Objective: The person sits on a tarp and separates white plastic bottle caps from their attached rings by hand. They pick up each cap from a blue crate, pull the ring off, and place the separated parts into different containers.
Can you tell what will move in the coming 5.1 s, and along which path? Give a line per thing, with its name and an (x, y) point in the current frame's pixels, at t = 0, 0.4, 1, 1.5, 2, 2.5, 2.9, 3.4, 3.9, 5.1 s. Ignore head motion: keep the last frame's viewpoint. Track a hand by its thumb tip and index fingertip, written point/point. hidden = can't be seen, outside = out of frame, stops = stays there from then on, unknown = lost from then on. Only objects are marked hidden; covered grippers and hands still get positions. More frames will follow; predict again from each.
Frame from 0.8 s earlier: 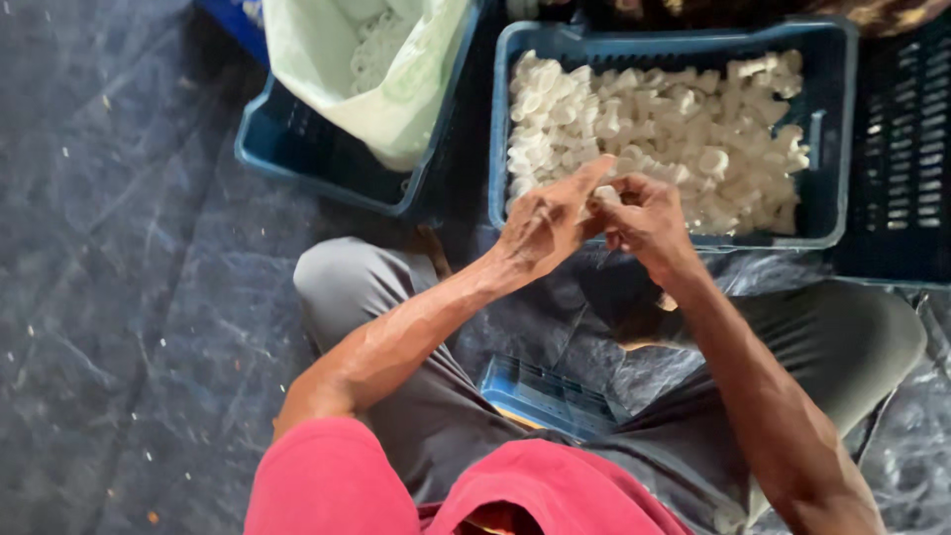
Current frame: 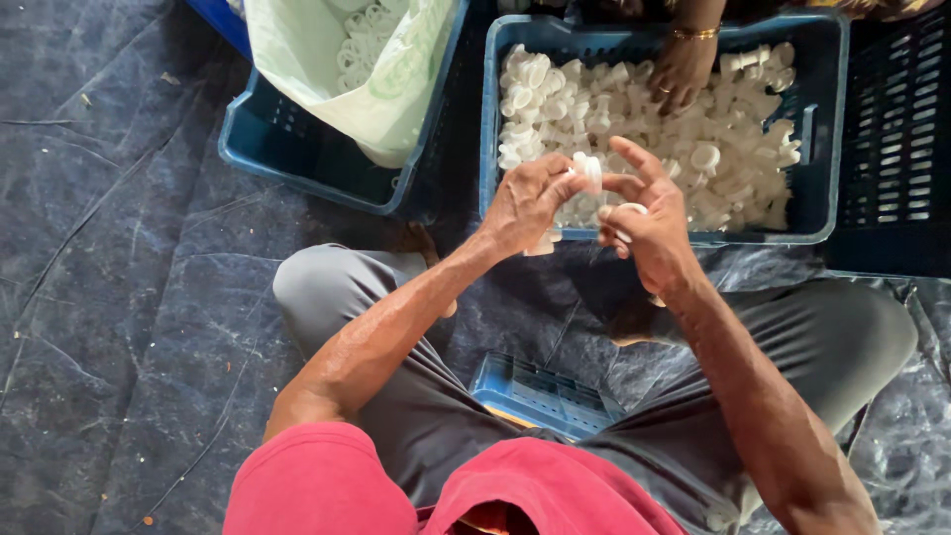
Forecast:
white plastic bottle cap: (544, 241) hidden hidden hidden hidden hidden (519, 253) outside hidden hidden
white plastic bottle cap: (587, 174) (598, 194) (599, 195) (599, 202) (594, 198) (593, 201) (552, 190) outside hidden hidden
white plastic ring: (630, 217) (624, 231) (628, 226) (620, 231) (631, 238) (620, 236) (670, 217) (864, 233) (843, 242) hidden
left hand: (585, 183)/(579, 181) (587, 210)/(588, 186) (583, 213)/(588, 179) (579, 217)/(585, 185) (580, 217)/(584, 186) (583, 215)/(577, 200) (539, 185)/(548, 203) (853, 173)/(863, 166) (598, 182)/(592, 180) (584, 196)/(585, 148)
right hand: (609, 198)/(612, 155) (612, 190)/(605, 187) (622, 179)/(597, 183) (609, 181)/(590, 193) (605, 208)/(596, 184) (602, 197)/(591, 195) (694, 176)/(657, 166) (874, 213)/(865, 203) (950, 193)/(868, 239) (599, 188)/(597, 168)

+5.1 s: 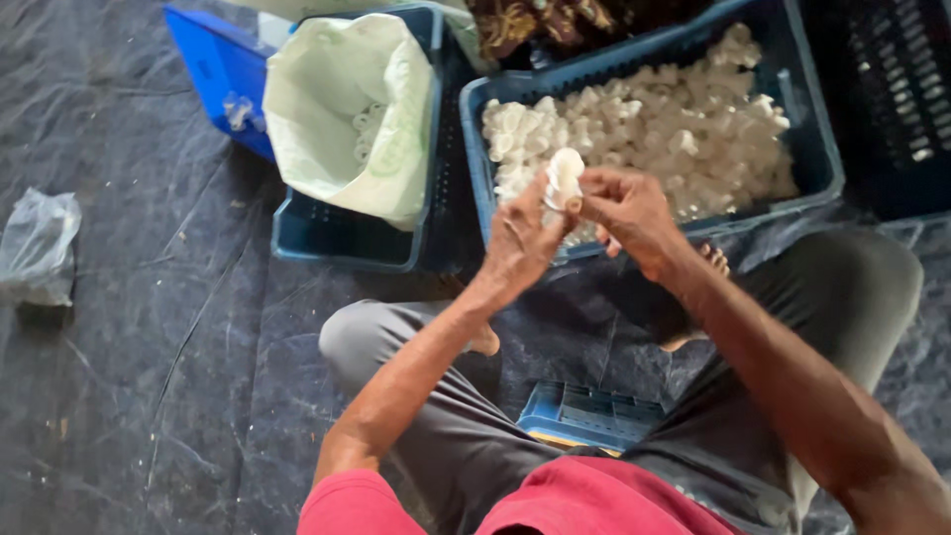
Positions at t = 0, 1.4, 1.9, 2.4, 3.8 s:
white plastic bottle cap: (563, 178) (566, 215) (559, 209) (568, 216) (524, 205)
white plastic ring: hidden (606, 244) (618, 247) (603, 250) (631, 237)
left hand: (562, 212)/(552, 170) (549, 198)/(542, 209) (547, 198)/(540, 208) (549, 205)/(542, 214) (534, 214)/(532, 211)
right hand: (572, 201)/(570, 184) (584, 204)/(576, 202) (587, 209)/(571, 190) (579, 198)/(562, 216) (621, 188)/(601, 194)

